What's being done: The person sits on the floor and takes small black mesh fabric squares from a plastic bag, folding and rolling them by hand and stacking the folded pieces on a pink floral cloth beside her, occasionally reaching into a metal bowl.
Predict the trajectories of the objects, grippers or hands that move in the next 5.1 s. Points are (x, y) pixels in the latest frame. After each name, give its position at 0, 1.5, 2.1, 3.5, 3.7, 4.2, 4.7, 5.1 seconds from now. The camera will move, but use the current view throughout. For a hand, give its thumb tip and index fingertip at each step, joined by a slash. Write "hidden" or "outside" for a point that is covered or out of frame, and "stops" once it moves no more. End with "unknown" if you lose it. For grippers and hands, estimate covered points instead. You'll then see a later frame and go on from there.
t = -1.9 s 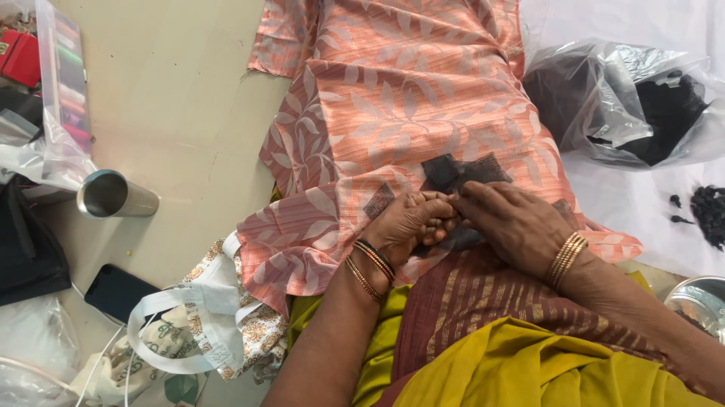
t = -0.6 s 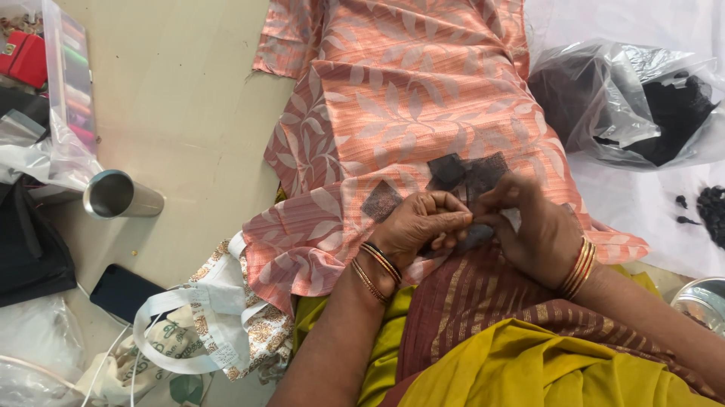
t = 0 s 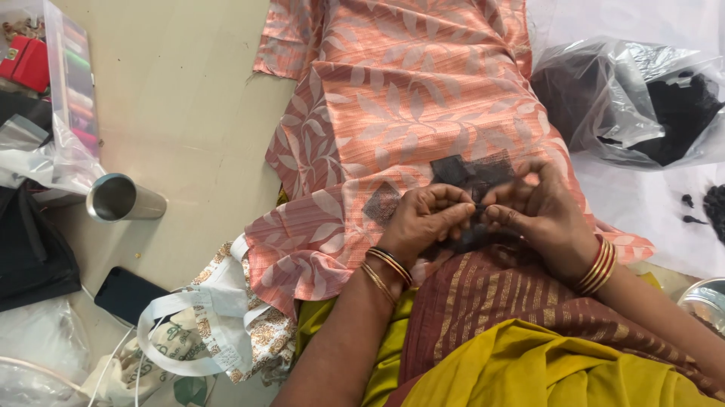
small rolled black mesh bundle: (477, 209) (465, 214) (472, 221) (653, 189) (706, 216) (705, 224) hidden hidden
stack of black mesh squares: (450, 171) (450, 171) (450, 171) (450, 171) (450, 171) (450, 171) (450, 171) (433, 185)
left hand: (468, 210)/(470, 206) (462, 214)/(465, 218) (468, 220)/(466, 218) (458, 208)/(452, 165) (445, 204)/(438, 165) (420, 192)/(411, 166) (412, 189)/(396, 162) (391, 182)/(355, 151)
right hand: (495, 208)/(509, 186) (486, 231)/(467, 200) (481, 232)/(489, 223) (669, 184)/(649, 201) (706, 209)/(687, 215) (706, 222)/(707, 222) (552, 183)/(545, 173) (455, 201)/(446, 184)

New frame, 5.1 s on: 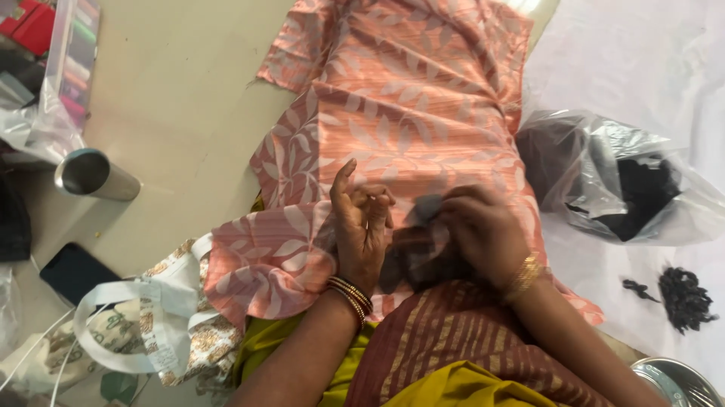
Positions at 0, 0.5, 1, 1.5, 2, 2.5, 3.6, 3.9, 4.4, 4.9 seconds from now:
stack of black mesh squares: (427, 208) (452, 221) (470, 229) (465, 230) (455, 226) (498, 202) (443, 233) (442, 237) (430, 242) (433, 247)
sheer black mesh square: hidden hidden (443, 215) (449, 206) (363, 225) hidden (417, 226) (413, 215) (412, 215) hidden
left hand: (387, 196)/(357, 159) (427, 213)/(423, 183) (424, 214)/(426, 206) (432, 218)/(434, 201) (372, 192)/(365, 181) (413, 243)/(402, 223) (416, 231)/(415, 224) (394, 215)/(393, 205) (390, 213)/(389, 203) (401, 245)/(402, 241)
right hand: (446, 227)/(440, 209) (475, 219)/(468, 207) (489, 218)/(486, 203) (474, 229)/(471, 212) (467, 233)/(466, 213) (510, 207)/(507, 207) (460, 233)/(455, 234) (464, 240)/(466, 214) (444, 255)/(437, 244) (450, 256)/(439, 234)

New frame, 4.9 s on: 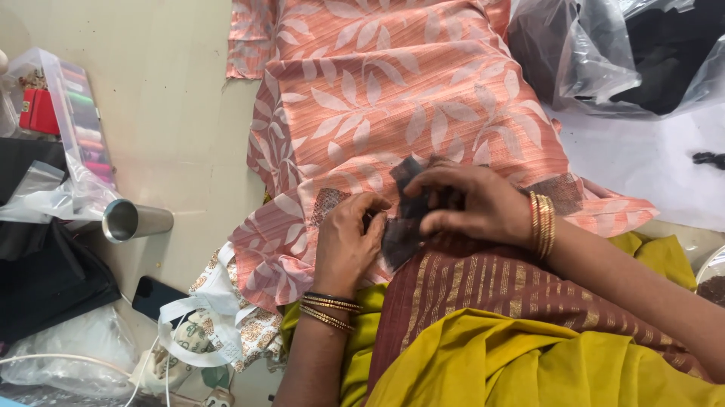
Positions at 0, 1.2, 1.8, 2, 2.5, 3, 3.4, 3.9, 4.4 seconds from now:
black mesh square wrapper: hidden (381, 219) (405, 191) (417, 198) (409, 204) (414, 213) (428, 214) (454, 230) (447, 228)
stack of black mesh squares: (415, 206) (419, 202) (433, 189) (438, 184) (451, 173) stops
left hand: (383, 214)/(385, 209) (379, 204)/(385, 196) (418, 205)/(408, 167) (412, 196)/(427, 182) (398, 193)/(411, 191) (401, 198)/(411, 193) (417, 201)/(427, 192) (444, 229)/(458, 203) (445, 234)/(461, 206)
right hand: (426, 212)/(412, 192) (424, 195)/(423, 187) (433, 191)/(431, 172) (439, 193)/(439, 167) (669, 183)/(669, 175) outside (716, 318)/outside outside (463, 221)/(452, 208)

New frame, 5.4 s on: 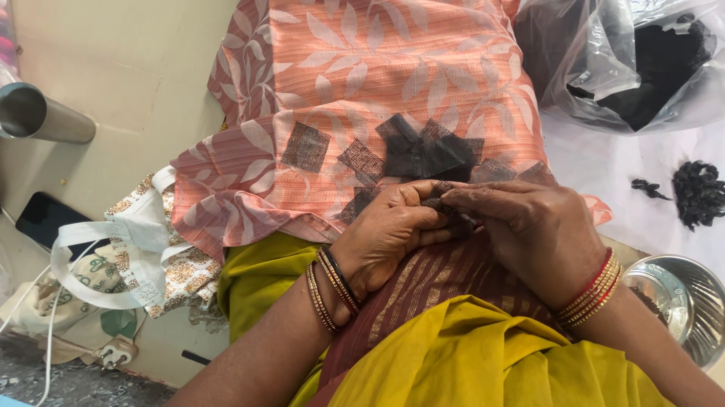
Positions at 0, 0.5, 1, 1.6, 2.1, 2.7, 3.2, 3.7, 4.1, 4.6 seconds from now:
black mesh square wrapper: (450, 208) (452, 209) (452, 211) (457, 213) (466, 217) (455, 213) (451, 211) (446, 208) (455, 206) (457, 211)
left hand: (447, 215)/(470, 194) (447, 215)/(470, 193) (447, 216)/(469, 193) (450, 217)/(471, 194) (458, 220)/(480, 197) (447, 215)/(469, 192) (450, 218)/(469, 192) (446, 219)/(448, 173) (440, 205)/(446, 186) (445, 203)/(450, 192)
right hand: (482, 215)/(455, 195) (484, 213)/(457, 194) (482, 218)/(450, 191) (590, 199)/(573, 189) (660, 322)/(649, 300) (494, 233)/(483, 213) (486, 222)/(477, 210) (478, 221)/(473, 210) (486, 217)/(482, 204) (481, 227)/(474, 213)

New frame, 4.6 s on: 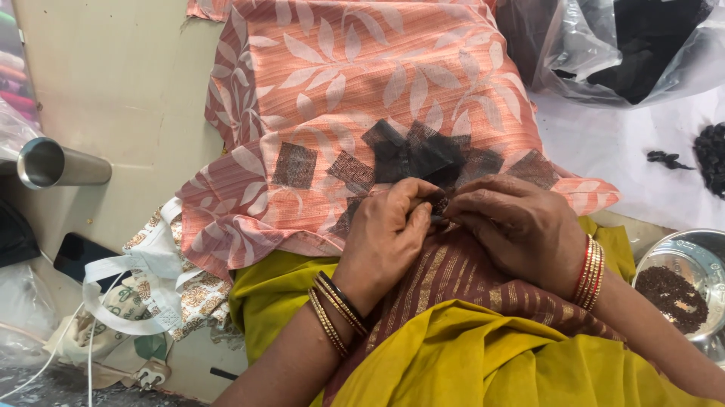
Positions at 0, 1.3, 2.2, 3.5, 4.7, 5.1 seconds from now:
black mesh square wrapper: (439, 210) (448, 205) (450, 203) (455, 217) (445, 225) (431, 224)
left hand: (427, 204)/(433, 192) (440, 209)/(430, 205) (438, 214)/(442, 169) (445, 219)/(460, 206) (432, 224)/(440, 216) (426, 216)/(433, 210)
right hand: (465, 223)/(455, 210) (466, 212)/(469, 185) (457, 222)/(455, 174) (462, 210)/(459, 202) (454, 222)/(453, 213) (452, 227)/(441, 215)

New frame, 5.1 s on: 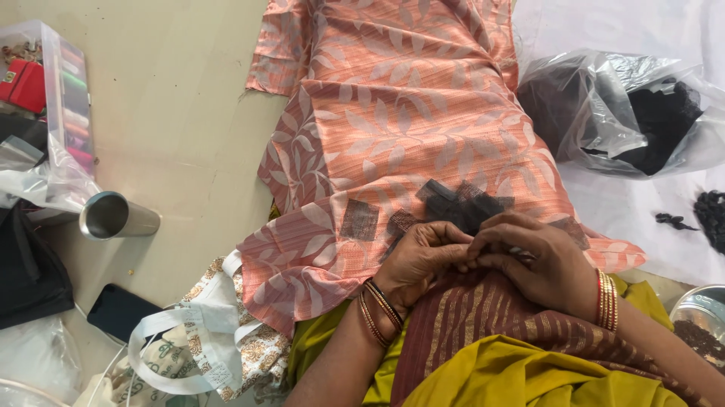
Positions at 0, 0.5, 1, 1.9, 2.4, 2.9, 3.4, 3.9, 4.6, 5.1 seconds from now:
black mesh square wrapper: (470, 256) (482, 252) (467, 250) (479, 255) (466, 247) (474, 250) (476, 246) (467, 246) (487, 255) (495, 259)
left hand: (464, 249)/(470, 243) (473, 253)/(477, 246) (464, 250)/(465, 245) (474, 258)/(472, 255) (462, 246)/(465, 245) (468, 256)/(467, 250) (469, 252)/(472, 250) (459, 246)/(469, 248) (480, 264)/(476, 259) (484, 273)/(490, 265)
right hand: (490, 258)/(481, 247) (498, 256)/(489, 246) (493, 267)/(469, 234) (487, 252)/(503, 263) (472, 261)/(471, 231) (482, 252)/(492, 221) (486, 249)/(495, 223) (492, 271)/(465, 229) (492, 263)/(484, 196) (506, 259)/(475, 233)

